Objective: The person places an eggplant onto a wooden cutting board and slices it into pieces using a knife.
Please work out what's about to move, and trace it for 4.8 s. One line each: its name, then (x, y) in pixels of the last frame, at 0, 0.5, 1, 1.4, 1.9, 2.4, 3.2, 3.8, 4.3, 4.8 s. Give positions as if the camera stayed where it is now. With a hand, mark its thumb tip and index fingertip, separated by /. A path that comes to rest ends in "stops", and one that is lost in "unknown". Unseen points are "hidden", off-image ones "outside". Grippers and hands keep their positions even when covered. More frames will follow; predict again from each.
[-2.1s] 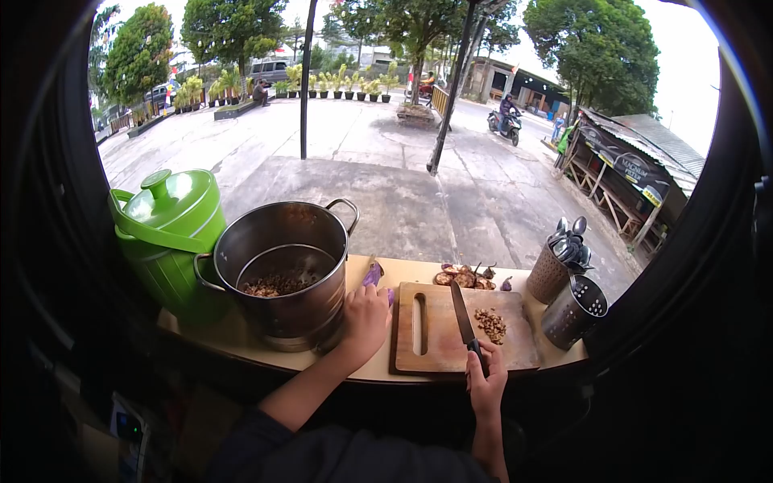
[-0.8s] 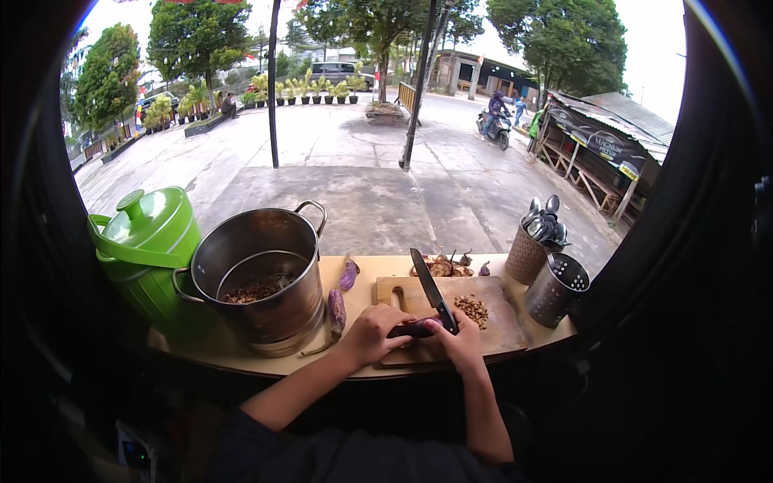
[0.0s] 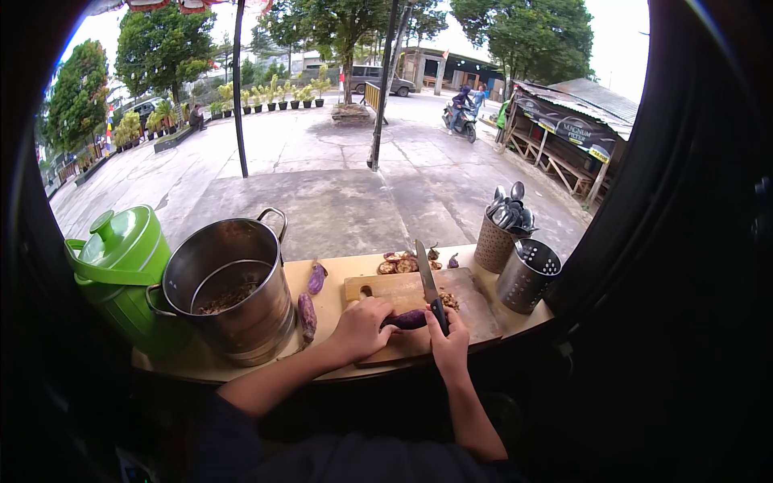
black-handled kitchen knife: (431, 292) (432, 306) (421, 304) (458, 317) (451, 338) (433, 342) (434, 340) (427, 339) (412, 338) (409, 332)
purple eggplant: (405, 320) (421, 335) (404, 319) (383, 309) (392, 328) (388, 333) (390, 336) stops
left hand: (393, 329)/(390, 317) (401, 326)/(410, 307) (399, 312)/(414, 315) (385, 303)/(391, 309) (402, 333)/(397, 325) (399, 336)/(392, 328) (403, 339)/(393, 329) (406, 349)/(387, 332) (400, 351)/(384, 334) (399, 350)/(388, 334)
right hand: (428, 310)/(429, 307) (430, 337)/(429, 326) (406, 334)/(419, 322) (455, 343)/(459, 331) (454, 361)/(460, 351) (441, 369)/(446, 357) (438, 369)/(445, 352) (431, 367)/(435, 342) (422, 369)/(421, 341) (417, 363)/(416, 337)

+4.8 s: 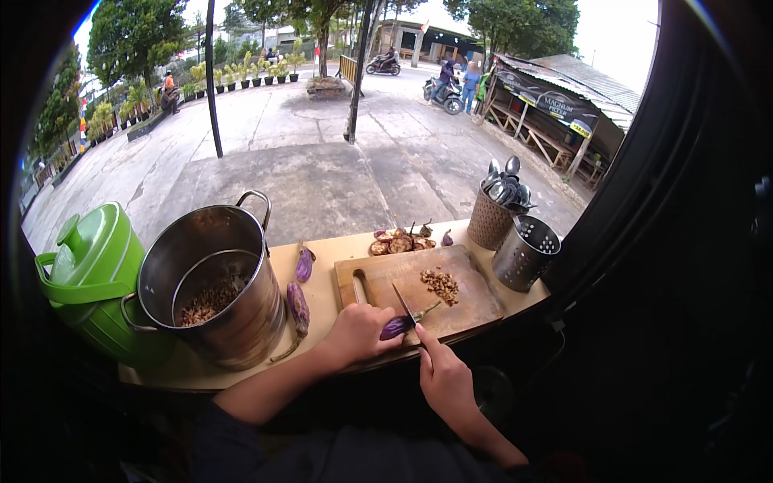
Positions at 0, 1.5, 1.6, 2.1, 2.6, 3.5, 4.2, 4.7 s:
black-handled kitchen knife: (412, 320) (411, 323) (410, 322) (445, 298) (427, 288) (447, 203) (438, 201) (440, 194)
purple eggplant: (391, 327) (391, 326) (391, 327) (393, 332) (401, 314) (399, 317) (402, 320) (395, 316)
eggplant stem cap: hidden hidden hidden (417, 309) (429, 276) (446, 226) (439, 230) (441, 232)
left hand: (401, 339)/(388, 322) (403, 336)/(382, 325) (402, 337)/(383, 325) (407, 343)/(389, 327) (395, 329)/(402, 304) (399, 331)/(412, 307) (406, 333)/(413, 309) (407, 326)/(400, 300)
right hand: (422, 353)/(420, 325) (420, 350)/(419, 326) (420, 347)/(419, 324) (445, 324)/(454, 315) (433, 309)/(441, 303) (458, 222)/(464, 219) (444, 216)/(448, 217) (442, 210)/(452, 209)

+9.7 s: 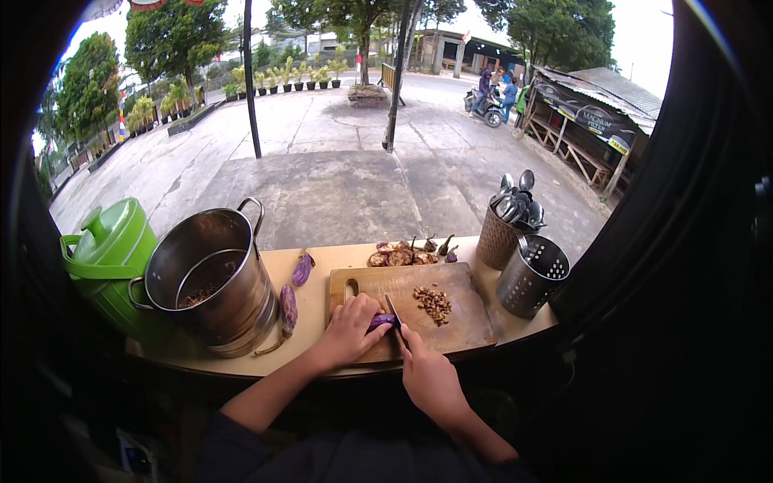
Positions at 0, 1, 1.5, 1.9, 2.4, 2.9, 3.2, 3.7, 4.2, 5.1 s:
black-handled kitchen knife: (399, 325) (403, 332) (404, 335) (404, 335) (436, 327) (458, 329) (449, 304) (431, 274) (438, 275) (460, 328)
pile of chopped brown bits: (432, 303) (432, 303) (432, 303) (432, 303) (432, 303) (432, 303) (430, 293) (418, 281) stops
round eggplant slice: hidden hidden hidden hidden (404, 317) (404, 317) (404, 317) (404, 317) (404, 317) (448, 308)
left hand: (385, 329)/(377, 313) (388, 327)/(379, 309) (386, 331)/(399, 311) (386, 331)/(398, 313) (385, 331)/(392, 292) (388, 329)/(390, 293) (389, 329)/(391, 292) (388, 332)/(391, 295) (387, 332)/(384, 305) (396, 330)/(387, 309)
right hand: (404, 353)/(406, 329) (411, 354)/(411, 328) (409, 353)/(421, 332) (408, 352)/(421, 335) (445, 353)/(453, 341) (490, 328)/(482, 322) (478, 308)/(469, 300) (454, 286)/(445, 277) (454, 295)/(455, 282) (464, 354)/(469, 332)

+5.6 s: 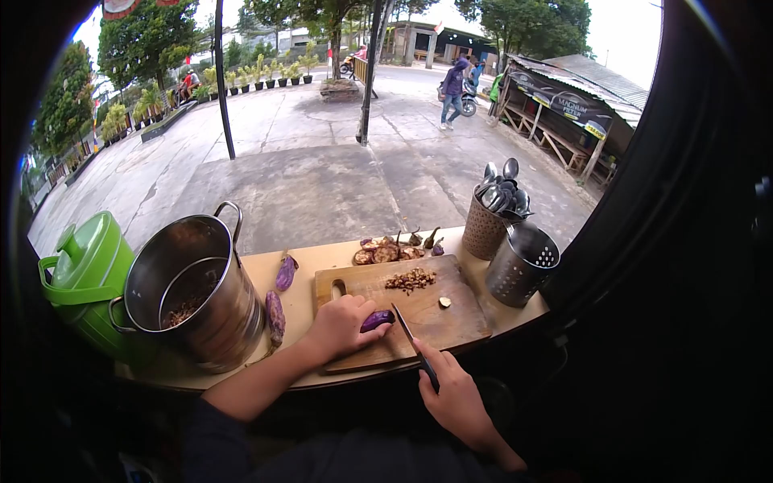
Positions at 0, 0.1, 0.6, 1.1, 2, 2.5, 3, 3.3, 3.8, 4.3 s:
black-handled kitchen knife: (414, 344) (413, 345) (410, 344) (393, 313) (399, 326) (400, 334) (419, 334) (443, 327) (435, 327) (436, 341)
right hand: (421, 375)/(420, 337) (420, 377)/(419, 338) (416, 372)/(413, 339) (403, 342)/(399, 314) (407, 353)/(404, 327) (410, 359)/(408, 334) (429, 358)/(427, 332) (446, 351)/(447, 322) (442, 350)/(438, 308) (435, 354)/(442, 331)

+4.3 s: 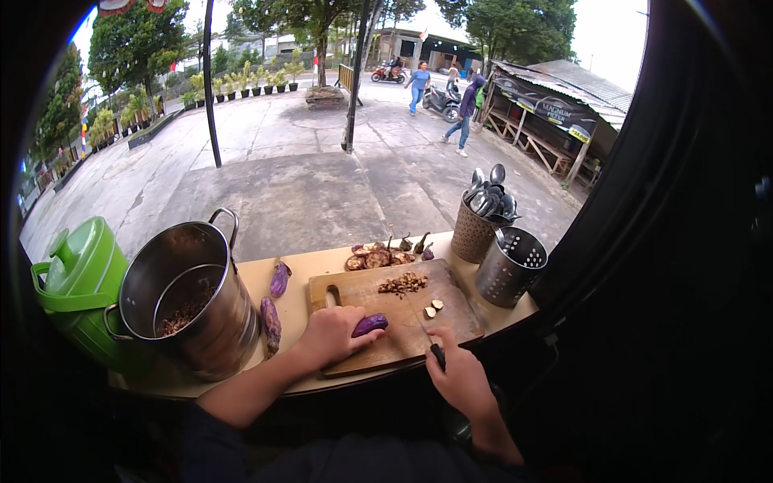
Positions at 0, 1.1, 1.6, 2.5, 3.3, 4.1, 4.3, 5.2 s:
black-handled kitchen knife: (431, 342) (402, 342) (391, 324) (386, 325) (407, 341) (433, 325) (412, 330) (386, 318)
right hand: (431, 354)/(437, 332) (413, 370)/(409, 338) (402, 351)/(398, 325) (398, 348)/(394, 323) (419, 364)/(416, 337) (437, 348)/(445, 312) (420, 355)/(425, 335) (396, 345)/(393, 320)

